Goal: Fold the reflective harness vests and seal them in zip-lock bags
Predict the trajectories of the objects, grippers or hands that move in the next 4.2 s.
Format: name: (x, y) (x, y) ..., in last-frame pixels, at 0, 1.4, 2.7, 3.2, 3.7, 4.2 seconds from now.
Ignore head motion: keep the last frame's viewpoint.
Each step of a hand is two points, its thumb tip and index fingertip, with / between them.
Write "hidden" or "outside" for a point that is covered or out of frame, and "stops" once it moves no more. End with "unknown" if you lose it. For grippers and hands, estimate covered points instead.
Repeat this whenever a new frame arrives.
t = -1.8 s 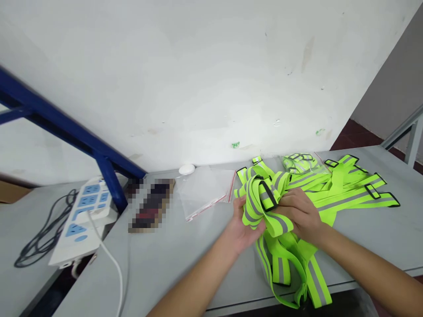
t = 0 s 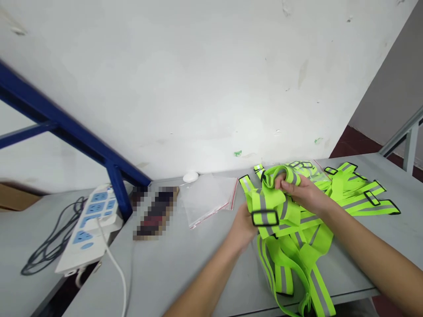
neon green reflective harness vest: (272, 199) (261, 206) (278, 188) (280, 184) (276, 183) (265, 186)
left hand: (278, 217)/(273, 202) (238, 199)/(258, 187) (279, 203)/(278, 206) (273, 190)/(275, 188) (272, 184)/(274, 175) (262, 177)/(260, 172)
right hand: (279, 186)/(277, 191) (271, 204)/(277, 199) (287, 186)/(285, 176) (288, 184)/(285, 176) (281, 188)/(279, 180) (277, 189)/(277, 183)

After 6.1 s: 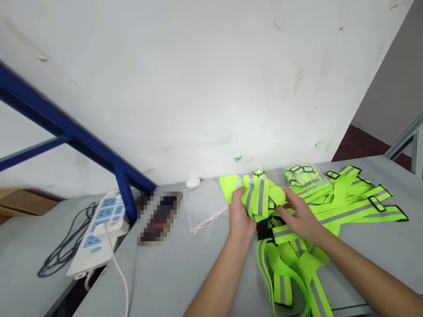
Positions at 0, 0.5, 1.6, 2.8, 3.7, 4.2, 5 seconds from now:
neon green reflective harness vest: (256, 194) (265, 195) (263, 192) (286, 194) (275, 220) (281, 214) (281, 210)
clear zip-lock bag: (206, 205) (206, 205) (206, 205) (204, 207) (219, 200) (247, 184) (254, 180)
left hand: (244, 186)/(248, 181) (263, 194)/(260, 185) (266, 192)/(260, 178) (240, 214)/(239, 197) (261, 213)/(268, 209) (259, 199)/(265, 199) (257, 200)/(267, 196)
right hand: (276, 204)/(269, 194) (267, 214)/(264, 199) unknown

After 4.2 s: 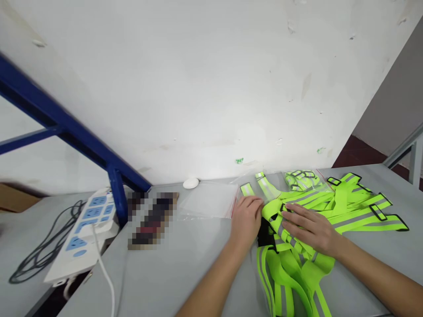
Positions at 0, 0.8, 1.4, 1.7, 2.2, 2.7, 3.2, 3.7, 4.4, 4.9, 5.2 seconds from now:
neon green reflective harness vest: (284, 220) (284, 216) (289, 218) (294, 211) (287, 225) (288, 216) (285, 225) (293, 212) (285, 218) (286, 217) (288, 211)
clear zip-lock bag: (250, 188) (257, 183) (274, 191) (269, 186) (264, 188) (245, 189) (255, 189) (250, 196) (241, 199) (253, 181) (253, 185)
left hand: (261, 204)/(266, 204) (259, 205)/(270, 201) (276, 216)/(286, 213) (272, 208)/(267, 215) (271, 205)/(275, 202) (264, 199)/(261, 195) (266, 199)/(262, 203) (266, 200)/(274, 210) (269, 207)/(269, 216) (261, 201)/(266, 204) (268, 202)/(269, 197)
right hand: (293, 230)/(280, 228) (292, 224)/(282, 219) (300, 220)/(286, 217) (294, 214)/(290, 204) (287, 226)/(280, 216) (296, 223)/(288, 214) (287, 238)/(281, 223) (300, 218)/(291, 209) (297, 219)/(279, 212) (291, 225)/(285, 214) (294, 220)/(287, 209)

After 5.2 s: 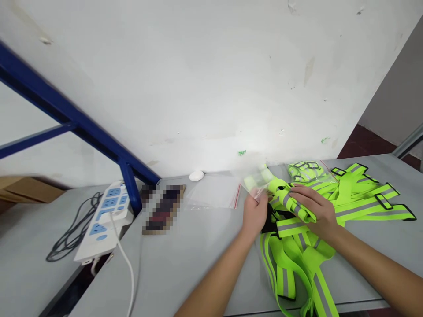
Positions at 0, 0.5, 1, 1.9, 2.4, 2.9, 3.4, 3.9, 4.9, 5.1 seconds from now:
neon green reflective harness vest: (289, 199) (284, 204) (290, 202) (281, 218) (281, 214) (286, 209) (288, 207) (295, 199) (290, 203) (283, 212)
clear zip-lock bag: (254, 174) (253, 186) (246, 180) (244, 178) (250, 175) (262, 172) (260, 168) (280, 167) (248, 188) (256, 189)
left hand: (269, 191)/(271, 187) (269, 195)/(270, 207) (260, 188)/(268, 200) (254, 188)/(255, 192) (260, 202)/(267, 205) (273, 198)/(278, 196) (276, 200)/(282, 199) (270, 195)/(271, 188) (277, 205)/(284, 208) (283, 209)/(292, 210)
right hand: (295, 208)/(287, 197) (301, 211)/(287, 207) (292, 209)/(290, 197) (295, 223)/(281, 217) (292, 223)/(281, 221) (294, 210)/(284, 207) (298, 205)/(282, 205) (297, 204)/(295, 191) (297, 210)/(285, 203) (301, 225)/(285, 212)

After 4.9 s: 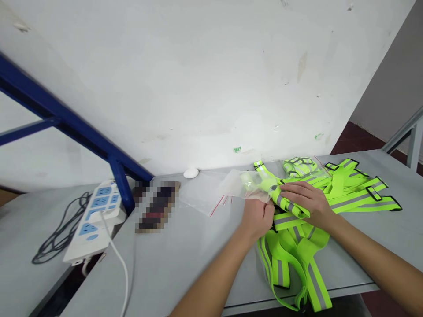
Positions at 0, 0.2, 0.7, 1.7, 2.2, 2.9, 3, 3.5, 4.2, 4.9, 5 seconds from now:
neon green reflective harness vest: (284, 197) (277, 206) (272, 192) (254, 184) (252, 184) (258, 184) (260, 185) (260, 185) (253, 185) stops
clear zip-lock bag: (243, 184) (251, 185) (258, 186) (251, 182) (250, 183) (256, 184) (257, 185) (259, 185) (253, 185) stops
left hand: (272, 200)/(278, 203) (278, 204)/(286, 204) (276, 205)/(281, 215) (262, 195)/(263, 203) (261, 195)/(261, 205) (269, 200)/(270, 212) (271, 203)/(270, 213) (258, 196)/(257, 203) (271, 203)/(263, 197) (259, 197)/(256, 196) (253, 198)/(255, 199)
right hand: (291, 204)/(279, 197) (294, 217)/(279, 206) (297, 201)/(276, 191) (273, 193)/(261, 174) (269, 194)/(263, 192) (283, 190)/(277, 182) (283, 189)/(277, 185) (277, 191)/(288, 200) (276, 196)/(275, 200) (271, 202)/(272, 208) (269, 206)/(272, 211)

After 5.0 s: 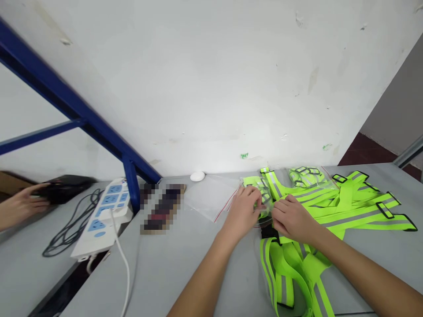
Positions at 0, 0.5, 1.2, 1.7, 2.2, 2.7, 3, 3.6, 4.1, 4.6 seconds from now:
neon green reflective harness vest: (258, 193) (262, 194) (265, 194) (264, 192) (264, 191) (265, 192) (264, 192) (264, 196) (270, 200) (267, 198)
clear zip-lock bag: (258, 195) (262, 196) (265, 197) (265, 194) (264, 194) (267, 195) (265, 194) (266, 196) (271, 198) (266, 191)
left hand: (258, 206)/(261, 207) (264, 208)/(266, 198) (253, 203)/(257, 204) (267, 206)/(269, 195) (264, 195)/(265, 202) (254, 213)/(259, 208) (253, 200)/(253, 203) (273, 223)/(265, 182) (266, 195)/(263, 198) (269, 179)/(244, 157)
right hand: (274, 216)/(277, 221) (281, 208)/(284, 216) (284, 207)/(286, 214) (280, 204)/(282, 210) (275, 213)/(278, 221) (284, 199)/(286, 205) (282, 211)/(284, 197) (285, 199)/(282, 201) (287, 194)/(285, 196) (289, 163)/(285, 169)

